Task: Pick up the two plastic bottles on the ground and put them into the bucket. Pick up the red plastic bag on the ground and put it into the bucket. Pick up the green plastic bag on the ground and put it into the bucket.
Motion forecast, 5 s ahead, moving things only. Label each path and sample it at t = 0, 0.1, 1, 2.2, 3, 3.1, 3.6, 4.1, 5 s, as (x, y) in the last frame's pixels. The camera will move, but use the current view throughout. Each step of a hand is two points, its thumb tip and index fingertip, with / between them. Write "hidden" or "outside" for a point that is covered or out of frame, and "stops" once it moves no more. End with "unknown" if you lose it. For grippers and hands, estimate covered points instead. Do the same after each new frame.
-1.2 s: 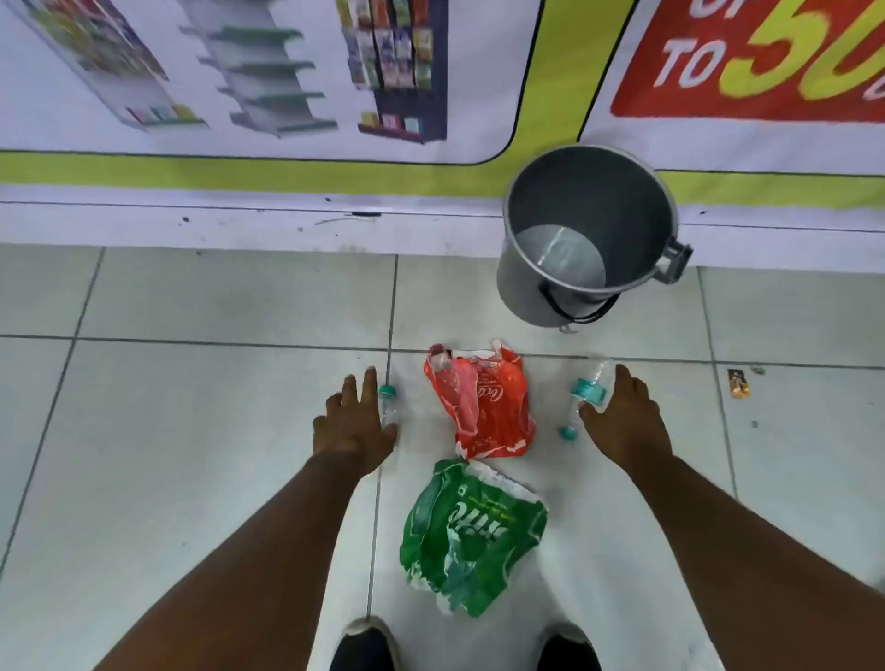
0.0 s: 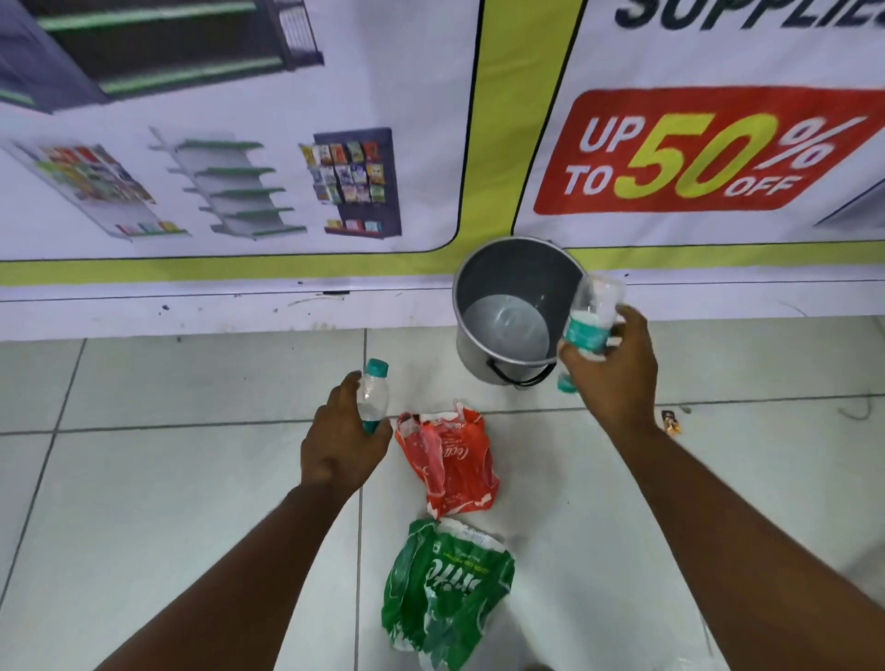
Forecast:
small clear bottle with teal cap: (586, 332) (586, 290) (487, 327) stops
small clear bottle with teal cap: (372, 397) (381, 393) (474, 266) (520, 325) (520, 325) (520, 325) (520, 325) (520, 325) hidden
red Coca-Cola plastic bag: (449, 461) (449, 461) (449, 461) (450, 457) (455, 434) (461, 438) (570, 358) (545, 252) (511, 309)
left hand: (393, 421)/(364, 380) (403, 416)/(373, 373) (512, 285)/(474, 238) (456, 469)/(391, 434) (474, 497)/(475, 457) (478, 511)/(476, 465) (402, 556)/(394, 525) (421, 499)/(398, 449) (431, 554)/(396, 515)
right hand: (560, 347)/(606, 311) (558, 303)/(610, 271) (583, 438)/(613, 408) (535, 474)/(550, 441) (430, 452)/(444, 433) (437, 457)/(453, 434) (575, 381)/(593, 358) (549, 263)/(574, 251) (504, 559)/(539, 551)

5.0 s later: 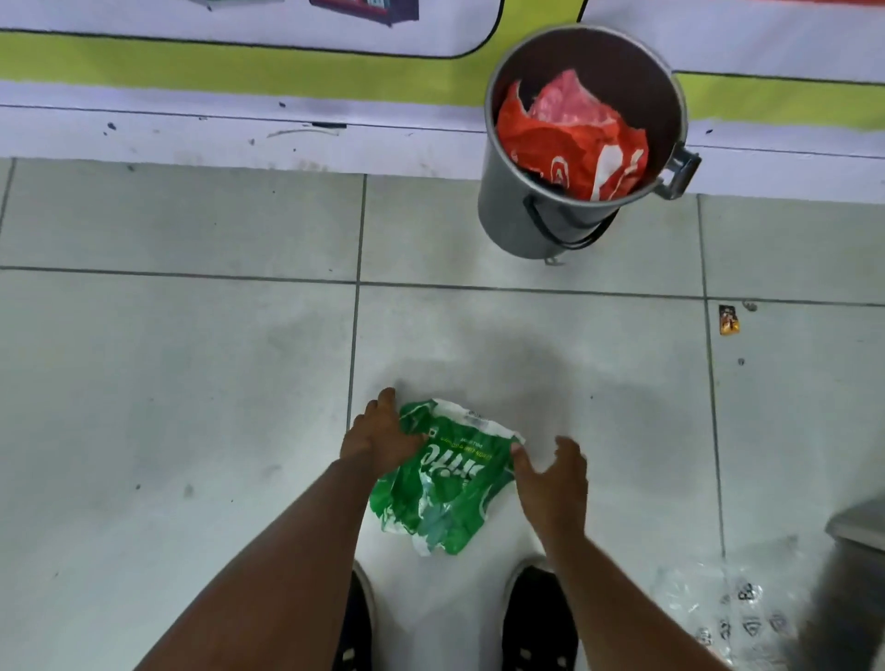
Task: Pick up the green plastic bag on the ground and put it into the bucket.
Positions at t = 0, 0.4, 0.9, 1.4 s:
green Sprite plastic bag: (444, 473) (458, 450) (705, 90) outside
left hand: (429, 436)/(391, 392) (452, 407)/(458, 416) (570, 87)/(559, 88) (499, 184)/(481, 148)
right hand: (514, 447)/(554, 444) (436, 447)/(451, 426) (660, 149)/(725, 111) (617, 8)/outside

